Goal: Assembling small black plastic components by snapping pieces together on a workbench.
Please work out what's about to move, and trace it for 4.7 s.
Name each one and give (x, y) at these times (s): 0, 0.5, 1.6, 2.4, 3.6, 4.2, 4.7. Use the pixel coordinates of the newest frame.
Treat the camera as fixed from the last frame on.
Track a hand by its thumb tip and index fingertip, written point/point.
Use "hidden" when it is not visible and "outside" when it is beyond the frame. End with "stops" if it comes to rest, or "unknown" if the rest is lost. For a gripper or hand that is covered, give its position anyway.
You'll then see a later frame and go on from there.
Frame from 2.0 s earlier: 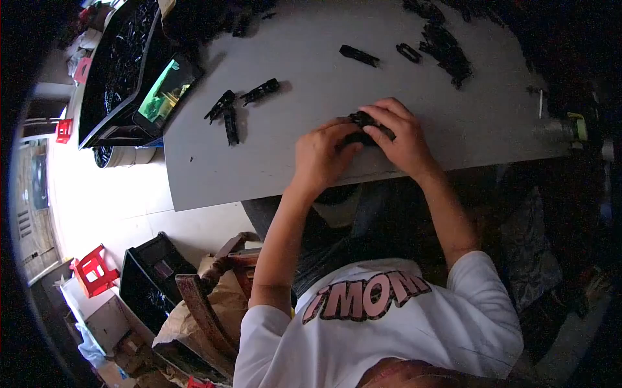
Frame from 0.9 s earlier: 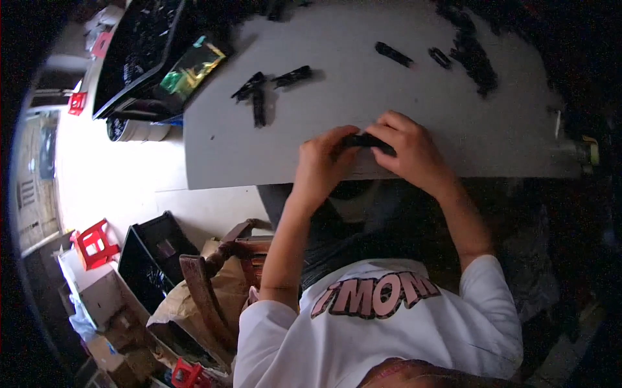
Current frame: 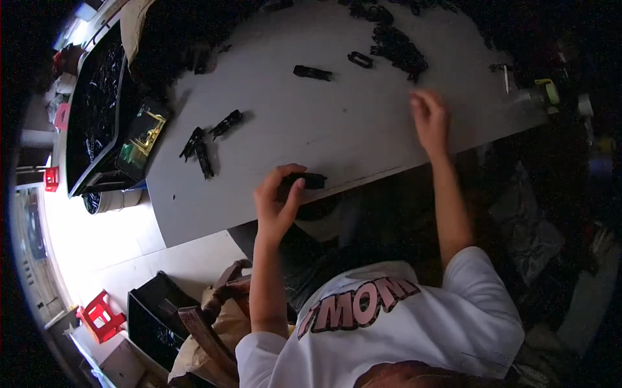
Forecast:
long black forked plastic housing: (313, 73) (313, 73) (315, 73) (290, 172) (284, 172) (287, 168) (285, 182)
black oval plastic frame: (361, 59) (361, 59) (365, 97) hidden (315, 162) (317, 162) (312, 180)
small black plastic clip: hidden (417, 91) (336, 110) (336, 110) (301, 163) hidden hidden
left hand: (301, 180)/(300, 170) (302, 177)/(301, 166) (304, 80)/(311, 64) (289, 170)/(286, 165) (294, 172)/(288, 158) (294, 174)/(288, 155) (282, 186)/(285, 170)
right hand: (411, 97)/(411, 92) (412, 97)/(421, 99) (375, 90)/(379, 83) (346, 98)/(352, 95) (313, 168)/(300, 153) (310, 176)/(313, 162) (297, 190)/(308, 179)

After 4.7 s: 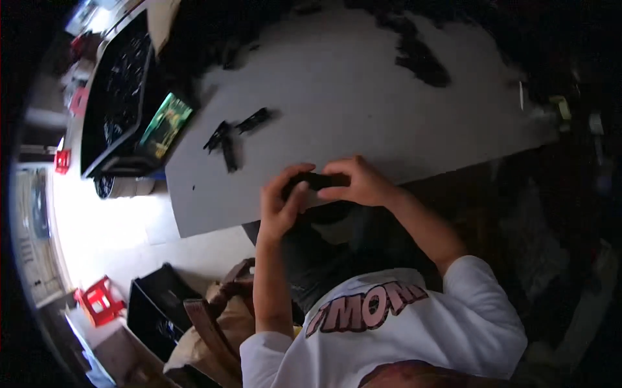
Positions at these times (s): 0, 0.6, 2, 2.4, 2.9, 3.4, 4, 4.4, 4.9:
long black forked plastic housing: (309, 180) (284, 186) (296, 189) (296, 183) hidden hidden hidden hidden hidden
long black forked plastic housing: (253, 120) (253, 120) (253, 120) (253, 120) (275, 104) (311, 158) (315, 158) stops
small black plastic clip: hidden hidden (367, 106) (367, 106) (367, 106) (360, 105) (327, 148) (329, 154) hidden
black oval plastic frame: hidden hidden hidden hidden (396, 77) (376, 104) (350, 145) (353, 151) (344, 157)
left hand: (306, 184)/(310, 169) (300, 177)/(295, 181) (310, 180)/(306, 178) (300, 173)/(303, 165) (273, 119)/(271, 103) (315, 166)/(307, 152) (324, 163)/(320, 143) stops
right hand: (320, 189)/(331, 179) (450, 84)/(449, 76) (334, 51)/(330, 35) (345, 66)/(327, 61) (393, 85)/(387, 68) (374, 111)/(371, 94) (348, 149)/(338, 136) (351, 155)/(339, 140) (343, 171)/(342, 155)

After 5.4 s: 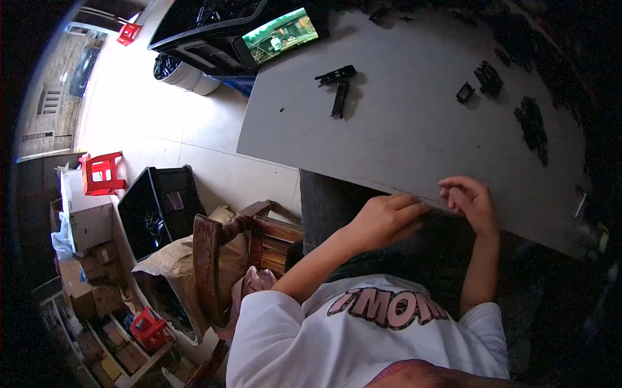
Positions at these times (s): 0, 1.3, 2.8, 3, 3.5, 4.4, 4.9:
long black forked plastic housing: (340, 100) (340, 100) (340, 100) (340, 100) (340, 100) (381, 122) (401, 134)
black oval plastic frame: (465, 92) (465, 92) (465, 92) (465, 92) (465, 92) (475, 130) (471, 128)
small black plastic clip: hidden hidden (440, 170) (454, 150) (458, 144) (445, 120) (445, 120)
small black plastic clip: hidden hidden (428, 143) (431, 141) (436, 143) (445, 148) (445, 148)
left hand: (417, 223)/(428, 207) outside/(376, 375) (427, 155)/(431, 145) (426, 142)/(429, 134) (429, 151)/(430, 137) (359, 84)/(357, 66) (400, 133)/(403, 107)
right hand: (448, 192)/(441, 186) (523, 142)/(530, 138) (447, 154)/(447, 155) (455, 139)/(457, 139) (458, 149)/(459, 133) (477, 126)/(480, 120) (466, 132)/(470, 116)

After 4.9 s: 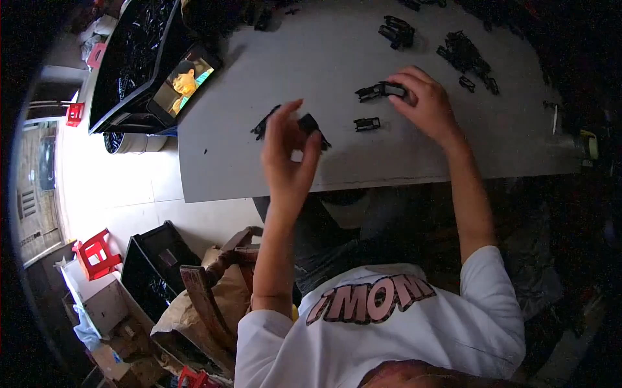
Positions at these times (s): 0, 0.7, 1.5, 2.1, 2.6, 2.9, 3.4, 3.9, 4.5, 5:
long black forked plastic housing: (313, 131) (330, 142) (329, 155) (323, 168) (301, 170) hidden hidden hidden hidden hidden
long black forked plastic housing: (266, 122) (266, 122) (266, 122) (266, 122) (266, 122) (273, 117) (296, 137) (319, 150) (321, 151) (315, 146)
black oval plastic frame: (394, 90) (358, 130) (360, 160) hidden hidden hidden hidden hidden hidden hidden
small black plastic clip: (368, 93) (351, 128) hidden hidden hidden hidden hidden hidden hidden hidden
small black plastic clip: (466, 83) (466, 83) (466, 83) (435, 86) (370, 97) (370, 97) (370, 97) (370, 97) (365, 98) (333, 139)
black oval plastic frame: hidden hidden hidden hidden hidden (402, 41) (410, 52) (417, 108) (378, 99) (345, 142)
left hand: (311, 130)/(302, 104) (327, 139)/(325, 131) (330, 158)/(323, 142) (321, 159)/(318, 150) (307, 164)/(311, 156) (272, 128)/(267, 113) (312, 136)/(299, 114) (328, 150)/(321, 128) (319, 149)/(318, 130) (324, 138)/(316, 123)
right hand: (393, 96)/(390, 78) (361, 133)/(355, 115) (347, 168)/(354, 152) (437, 89)/(442, 77) (387, 72)/(389, 64) (402, 42)/(399, 32) (407, 58)/(410, 46) (413, 109)/(418, 86) (375, 101)/(368, 86) (345, 146)/(336, 129)

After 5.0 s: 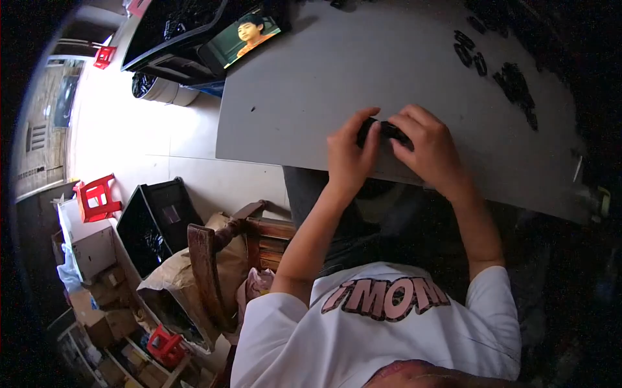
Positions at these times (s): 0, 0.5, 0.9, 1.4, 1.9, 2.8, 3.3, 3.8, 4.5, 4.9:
small black plastic clip: (424, 123) (424, 123) (424, 123) (424, 123) (424, 122) (410, 136) hidden hidden hidden hidden
black oval plastic frame: (480, 64) (480, 64) (480, 64) (465, 103) (437, 126) (419, 142) (441, 167) hidden hidden hidden
black oval plastic frame: (464, 54) (464, 54) (464, 54) (464, 54) (464, 54) (464, 54) (464, 54) (464, 54) (459, 52) (465, 82)
black oval plastic frame: (465, 40) (465, 40) (465, 40) (465, 40) (465, 40) (465, 40) (465, 40) (465, 40) (459, 38) (453, 59)
long black forked plastic housing: hidden hidden hidden hidden (340, 19) (385, 134) (401, 162) hidden hidden hidden
small black plastic clip: hidden hidden hidden hidden hidden hidden hidden (498, 79) (457, 108) (457, 108)
left hand: (379, 125)/(375, 109) (378, 142)/(376, 117) (358, 129)/(355, 115) (340, 13)/(335, 1) (335, 23)/(334, 17) (392, 139)/(394, 125) (400, 172)/(417, 134) (380, 202)/(396, 181) (400, 178)/(407, 166) (381, 102)/(391, 87)
right hand: (397, 139)/(393, 120) (394, 150)/(402, 141) (480, 58)/(485, 60) (460, 107)/(467, 96) (425, 136)/(426, 117) (414, 146)/(411, 127) (418, 176)/(425, 161) (490, 76)/(497, 68) (451, 51)/(456, 32) (455, 88)/(457, 64)

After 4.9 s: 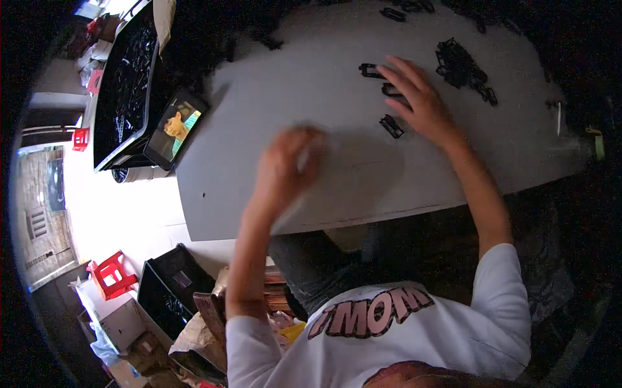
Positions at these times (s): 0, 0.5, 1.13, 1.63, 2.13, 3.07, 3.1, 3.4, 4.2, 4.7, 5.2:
black oval plastic frame: (394, 90) (406, 103) (435, 130) (391, 130) (350, 171) hidden hidden hidden hidden hidden hidden
small black plastic clip: (392, 126) (392, 126) (392, 126) (386, 123) (340, 166) hidden hidden hidden hidden hidden hidden
long black forked plastic housing: hidden hidden (340, 172) (341, 168) (325, 166) (338, 180) (339, 184) (323, 162) hidden hidden hidden
small black plastic clip: hidden hidden hidden hidden hidden (440, 71) (445, 69) (435, 82) (376, 129) stops
black oval plastic frame: hidden hidden hidden hidden hidden hidden hidden hidden (385, 29) (409, 116) (389, 133)
left hand: (312, 149)/(315, 131) (255, 62)/(257, 46) (333, 165)/(330, 166) (331, 163)/(336, 159) (330, 157)/(335, 147) (333, 174)/(335, 165) (334, 173)/(336, 167) (344, 155)/(344, 146) (330, 108)/(334, 90) (261, 48)/(252, 36) (308, 118)/(310, 122)
right hand: (390, 97)/(382, 71) (406, 113)/(407, 93) (427, 128)/(433, 115) (389, 129)/(398, 114) (353, 173)/(346, 153) (427, 73)/(435, 65) (435, 70)/(441, 62) (440, 83)/(436, 76) (391, 37)/(392, 23) (422, 113)/(425, 106) (387, 135)/(375, 118)

